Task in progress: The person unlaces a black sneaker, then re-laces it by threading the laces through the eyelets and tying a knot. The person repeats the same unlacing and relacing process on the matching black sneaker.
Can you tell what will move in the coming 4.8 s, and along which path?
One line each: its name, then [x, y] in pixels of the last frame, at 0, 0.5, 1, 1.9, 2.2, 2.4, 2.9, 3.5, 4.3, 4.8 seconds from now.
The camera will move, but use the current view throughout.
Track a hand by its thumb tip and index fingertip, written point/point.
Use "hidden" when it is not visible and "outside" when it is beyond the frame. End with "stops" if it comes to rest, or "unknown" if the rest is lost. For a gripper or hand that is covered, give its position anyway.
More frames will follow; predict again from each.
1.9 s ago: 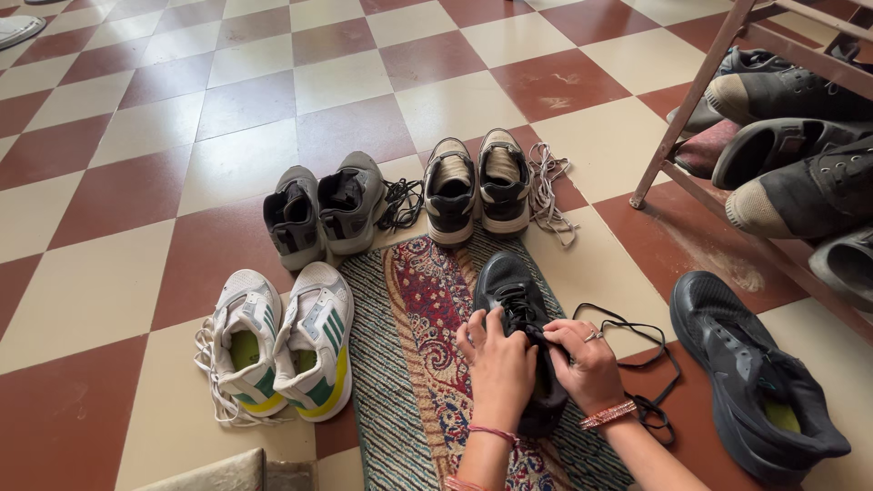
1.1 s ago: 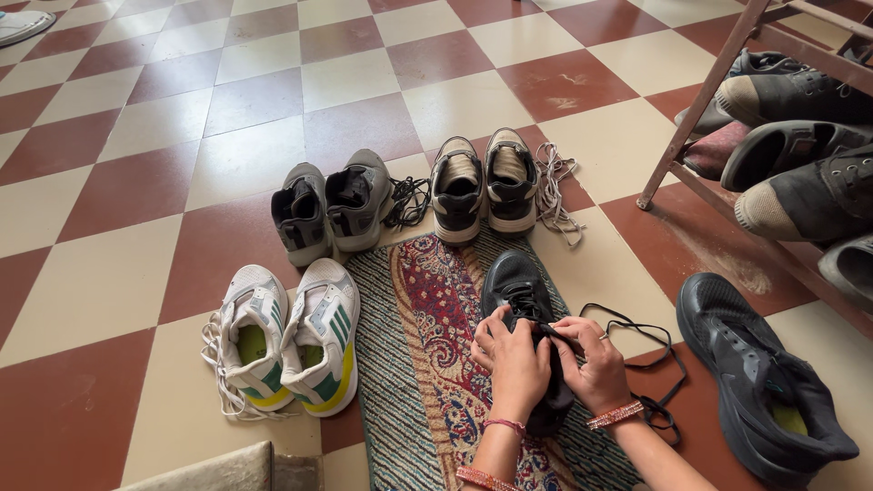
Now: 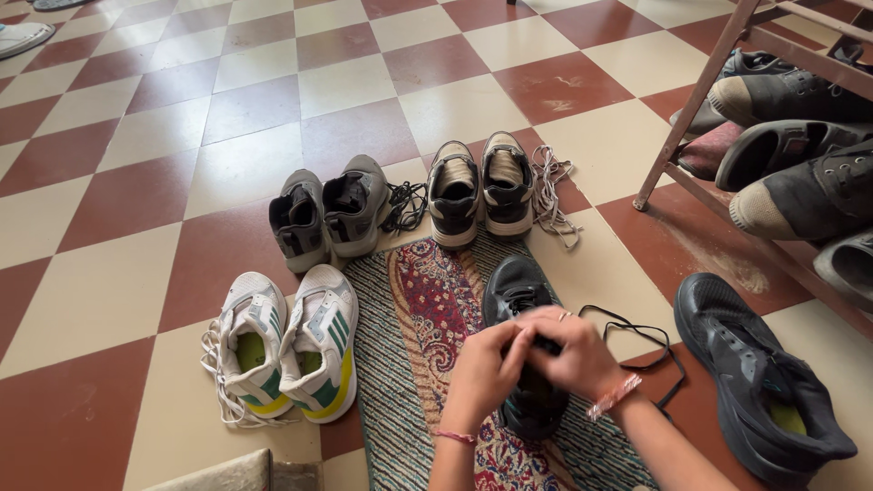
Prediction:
black shoelace: [525, 307] [549, 324] [561, 318] [536, 317] [529, 315] stops
left hand: [528, 331]/[524, 336] [525, 324]/[519, 317] [533, 323]/[533, 313] [537, 340]/[534, 330] [525, 325]/[507, 318] [521, 327]/[513, 316] [507, 327]/[508, 320] [505, 328]/[507, 321] [511, 328]/[512, 324] [511, 326]/[513, 326]
right hand: [524, 347]/[519, 325] [597, 304]/[593, 300] [612, 274]/[607, 267] [568, 352]/[548, 311] [556, 325]/[543, 315] [547, 330]/[538, 320] [540, 340]/[539, 335] [531, 330]/[529, 312] [530, 334]/[528, 326] [530, 334]/[530, 329]

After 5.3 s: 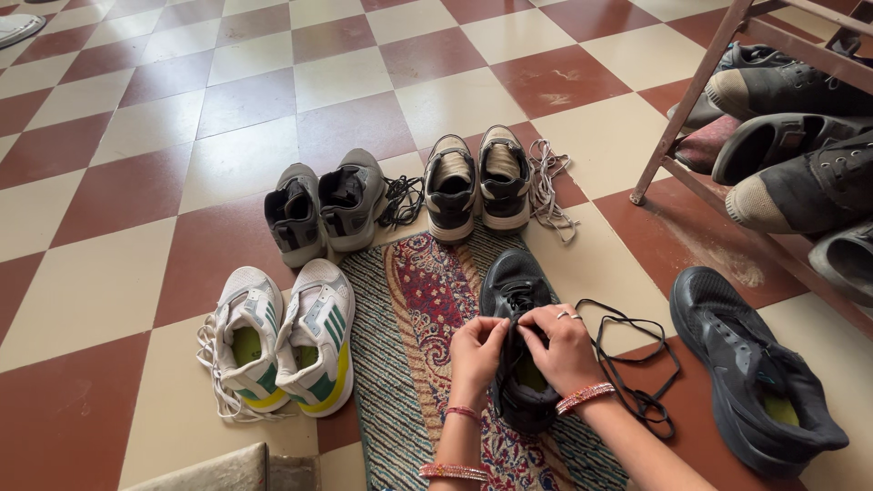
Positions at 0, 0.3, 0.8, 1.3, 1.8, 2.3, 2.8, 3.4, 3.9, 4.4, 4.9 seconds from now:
black shoelace: [518, 307] [515, 304] [517, 307] [522, 300] [518, 302] [516, 308] [517, 307] [520, 308] [518, 308] [517, 324] [515, 316]
left hand: [504, 321]/[505, 325] [479, 308]/[488, 309] [514, 327]/[497, 312] [526, 325]/[525, 304] [496, 309]/[500, 301] [505, 317]/[500, 306] [506, 319]/[497, 311] [517, 336]/[500, 311] [513, 323]/[508, 322] [481, 315]/[478, 312] [496, 326]/[490, 306]
right hand: [521, 330]/[525, 322] [519, 339]/[527, 314] [526, 330]/[530, 328] [528, 311]/[530, 315] [512, 329]/[514, 322] [519, 330]/[517, 318] [516, 335]/[514, 323] [527, 330]/[529, 330] [523, 334]/[526, 329] [627, 362]/[627, 370] [614, 328]/[635, 332]

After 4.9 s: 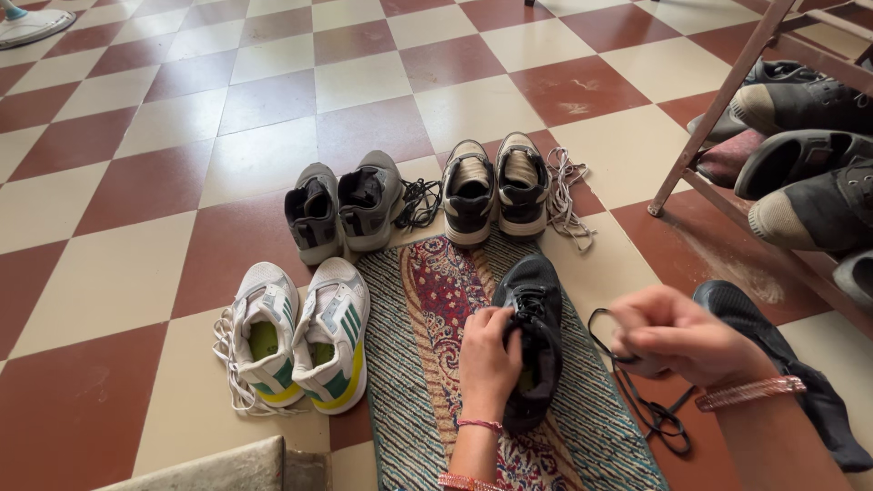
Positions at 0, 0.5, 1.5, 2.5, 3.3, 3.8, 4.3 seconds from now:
black sneaker: [529, 341] [529, 337] [530, 336] [547, 353] [547, 353] [554, 363] [554, 363]
black shoelace: [539, 321] [561, 357] [525, 304] [544, 317] [543, 327] [555, 335] [567, 320]
left hand: [514, 330]/[509, 310] [507, 335]/[500, 319] [506, 340]/[499, 320] [544, 358]/[537, 332] [450, 296]/[479, 324] [431, 303]/[458, 325] [526, 214]/[558, 253]
right hand: [639, 336]/[660, 341] [777, 477]/[789, 415] [569, 340]/[570, 329] [574, 346]/[565, 325] [576, 334]/[558, 322] [643, 262]/[615, 300] [572, 286]/[547, 295]

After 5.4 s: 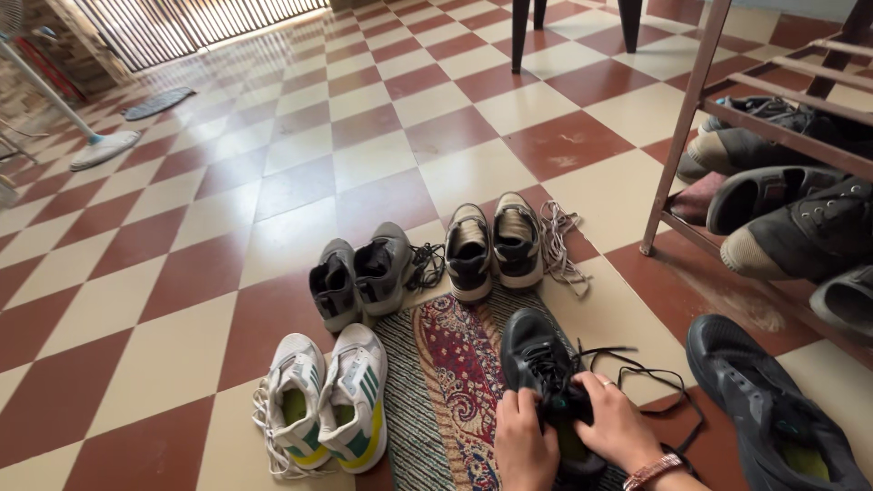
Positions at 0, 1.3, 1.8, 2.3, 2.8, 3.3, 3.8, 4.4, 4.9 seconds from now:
black sneaker: [551, 396] [570, 420] [575, 422] [576, 425] [576, 417] [582, 416] [580, 424] [580, 427] [580, 433]
black shoelace: [548, 370] [561, 388] [568, 391] [558, 391] [564, 383] [570, 397] [570, 397] [570, 397] [569, 407]
left hand: [543, 427]/[535, 397] [574, 432]/[567, 417] [574, 410]/[571, 399] [511, 395]/[509, 389] [592, 426]/[588, 404] [590, 438]/[588, 423] [564, 443]/[556, 421] [565, 448]/[553, 420] [566, 413]/[563, 407]
right hand: [575, 420]/[574, 375] [597, 434]/[596, 412] [605, 433]/[590, 397] [609, 433]/[590, 392] [601, 431]/[595, 399] [599, 436]/[593, 393] [621, 421]/[621, 424] [612, 432]/[626, 418] [606, 432]/[598, 397]

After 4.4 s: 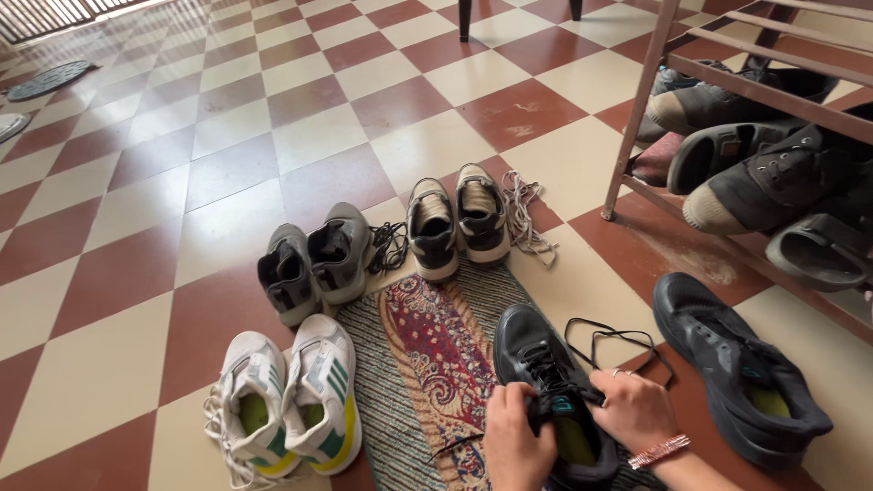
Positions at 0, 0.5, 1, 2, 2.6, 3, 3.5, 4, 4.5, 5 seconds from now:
left hand: [541, 417]/[528, 392] [540, 382]/[537, 377] [529, 374]/[533, 378] [547, 377]/[543, 370] [548, 404]/[550, 391] [539, 398]/[529, 398] [535, 411]/[524, 393] [552, 410]/[547, 389] [550, 371]/[543, 368] [535, 370]/[527, 364]
right hand: [583, 395]/[596, 380] [579, 397]/[570, 364] [577, 400]/[562, 373] [574, 396]/[575, 352] [576, 389]/[572, 367] [570, 397]/[571, 366] [576, 397]/[571, 387] [580, 407]/[576, 392] [583, 414]/[573, 401] [583, 404]/[582, 388]

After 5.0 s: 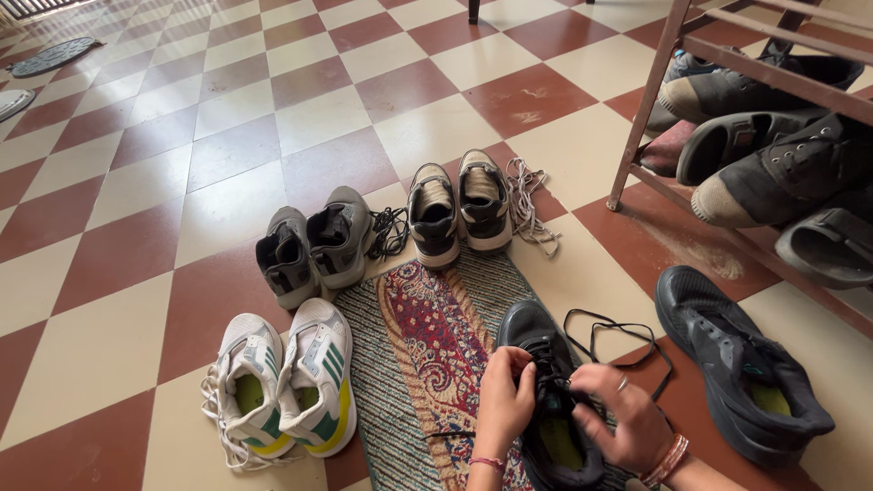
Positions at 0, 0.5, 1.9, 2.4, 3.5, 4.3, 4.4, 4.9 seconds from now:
black sneaker: [550, 394] [546, 395] [552, 401] [554, 401] [560, 398] [567, 396] stops
left hand: [533, 364]/[525, 358] [537, 380]/[523, 363] [544, 378]/[538, 377] [542, 400]/[544, 389] [537, 415]/[521, 402] [552, 391]/[552, 380] [552, 385]/[554, 379] [559, 382]/[553, 378]
right hand: [581, 399]/[580, 383] [562, 360]/[561, 358] [562, 391]/[562, 384] [573, 371]/[573, 371] [590, 416]/[583, 397] [598, 401]/[586, 387] [597, 404]/[585, 389] [591, 415]/[580, 398]

